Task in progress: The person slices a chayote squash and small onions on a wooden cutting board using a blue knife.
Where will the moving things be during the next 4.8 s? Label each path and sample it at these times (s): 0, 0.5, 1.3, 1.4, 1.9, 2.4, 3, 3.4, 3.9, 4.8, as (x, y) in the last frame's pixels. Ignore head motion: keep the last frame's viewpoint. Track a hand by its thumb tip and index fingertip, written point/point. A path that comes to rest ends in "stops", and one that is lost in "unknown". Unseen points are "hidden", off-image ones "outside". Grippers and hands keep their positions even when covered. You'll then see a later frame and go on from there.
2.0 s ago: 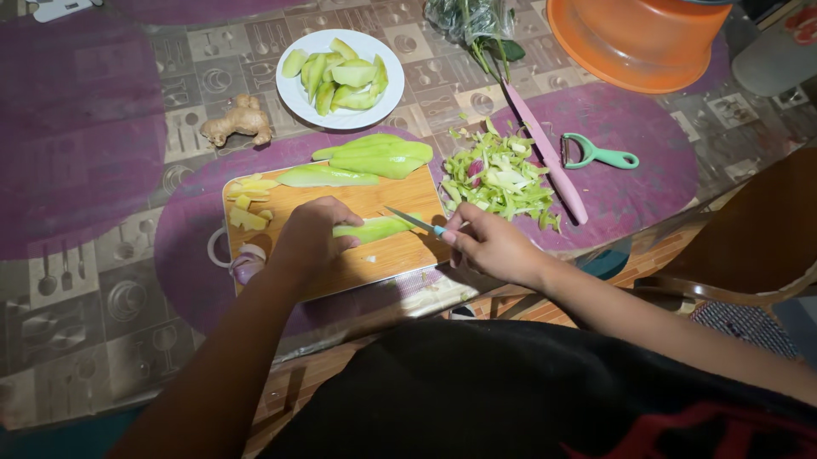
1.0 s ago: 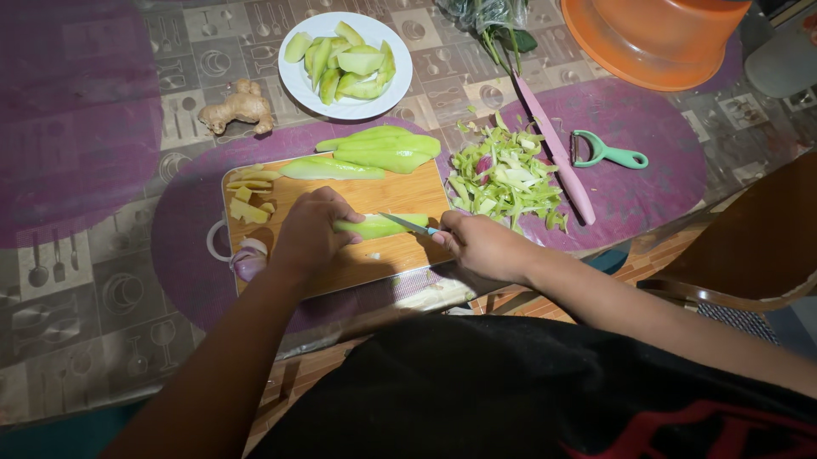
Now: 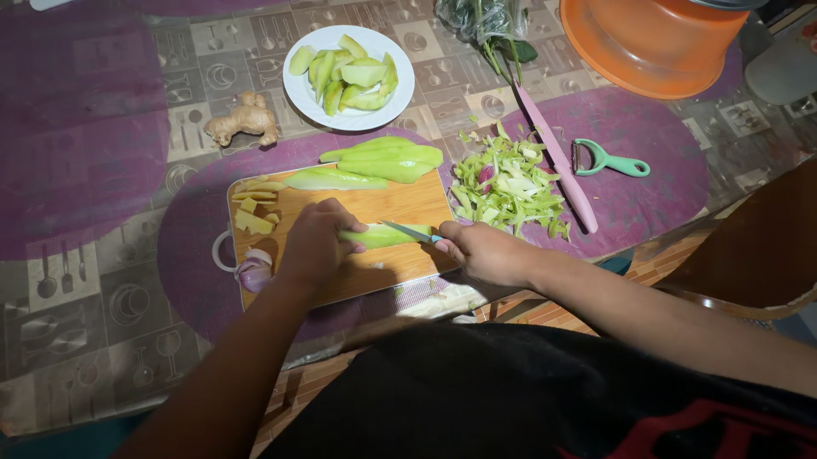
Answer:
small blue knife: (428, 237) (421, 244) (525, 221) (535, 214) (541, 211) (471, 226) (437, 242) (427, 248) (434, 252) (520, 172)
long peeled chayote wedge: (378, 236) (379, 237) (351, 218) (351, 218) (351, 218) (364, 221) (393, 230) (408, 225) (414, 271) (440, 166)
short chayote slice: hidden hidden (418, 223) (417, 222) (337, 57) (361, 93) stops
left hand: (363, 251)/(361, 230) (364, 247)/(361, 232) (421, 238)/(426, 214) (420, 234)/(423, 213) (348, 67)/(343, 46) (364, 213)/(320, 217) (389, 241)/(365, 217) (405, 240)/(389, 233) (408, 255)/(385, 228) (400, 117)/(430, 130)
right hand: (438, 244)/(447, 250) (429, 251)/(438, 260) (528, 233)/(533, 249) (539, 226)/(543, 245) (544, 221)/(543, 240) (486, 236)/(487, 256) (450, 251)/(447, 269) (440, 260)/(434, 257) (440, 248)/(434, 257) (536, 166)/(511, 158)

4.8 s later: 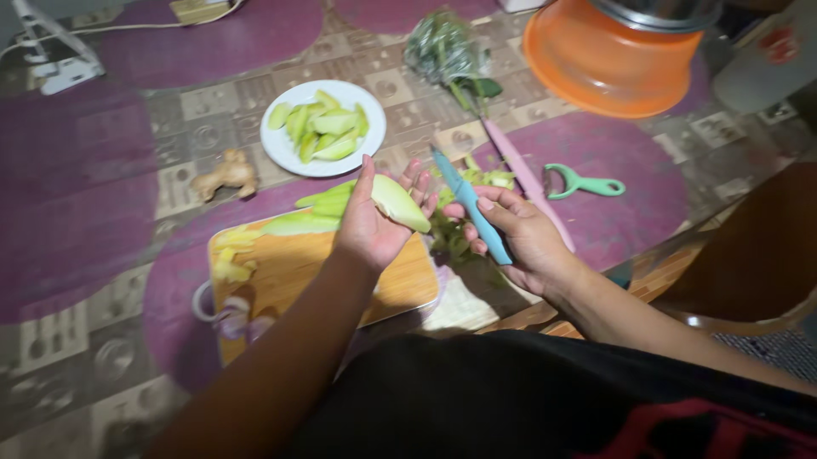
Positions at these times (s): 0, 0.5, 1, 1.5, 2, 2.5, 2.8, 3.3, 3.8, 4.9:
small blue knife: (470, 204) (562, 191) (544, 209) (533, 192) (522, 191) (511, 195) (478, 220) (390, 269) stops
long peeled chayote wedge: (398, 204) (506, 176) (493, 195) (510, 204) (489, 207) (465, 196) (391, 235) (358, 273) stops
left hand: (358, 163)/(390, 172) (483, 160)/(513, 163) (474, 185)/(496, 187) (489, 195)/(508, 195) (474, 201)/(490, 199) (445, 188)/(466, 198) (407, 248)/(402, 251) (351, 277)/(331, 271) (369, 282)/(345, 267) (371, 280)/(348, 265)
right hand: (482, 198)/(462, 192) (581, 191)/(561, 182) (568, 215)/(553, 211) (546, 203)/(542, 196) (524, 192)/(525, 194) (525, 199)/(518, 195) (490, 224)/(485, 223) (402, 276)/(395, 272) (399, 277)/(395, 268) (394, 279)/(395, 268)

